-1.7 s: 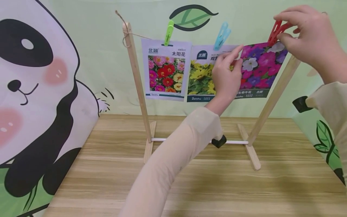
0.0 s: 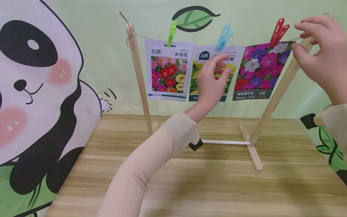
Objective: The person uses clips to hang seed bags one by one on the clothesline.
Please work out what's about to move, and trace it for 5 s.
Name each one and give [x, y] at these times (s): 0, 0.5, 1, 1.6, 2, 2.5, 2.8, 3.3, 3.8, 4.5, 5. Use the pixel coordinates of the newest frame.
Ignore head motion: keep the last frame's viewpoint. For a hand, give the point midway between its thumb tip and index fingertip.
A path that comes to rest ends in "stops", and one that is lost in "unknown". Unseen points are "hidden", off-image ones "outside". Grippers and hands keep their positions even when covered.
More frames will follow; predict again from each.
left hand: [223, 65] [214, 69] [201, 70] [183, 71] [173, 72] [160, 72] [155, 73] [146, 75] [136, 78] [129, 87] [128, 94]
right hand: [285, 38] [291, 44] [294, 49] [299, 54] [301, 59] [305, 61] [305, 64] [301, 70] [300, 76] [293, 85] [287, 91]

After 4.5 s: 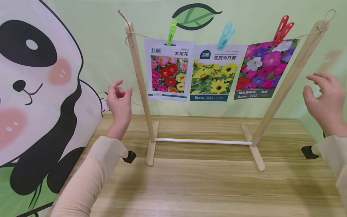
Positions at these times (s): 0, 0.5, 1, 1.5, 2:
left hand: [129, 86] [128, 93] [129, 98] [129, 103] [129, 108]
right hand: [296, 83] [290, 89] [287, 94] [283, 99] [278, 105]

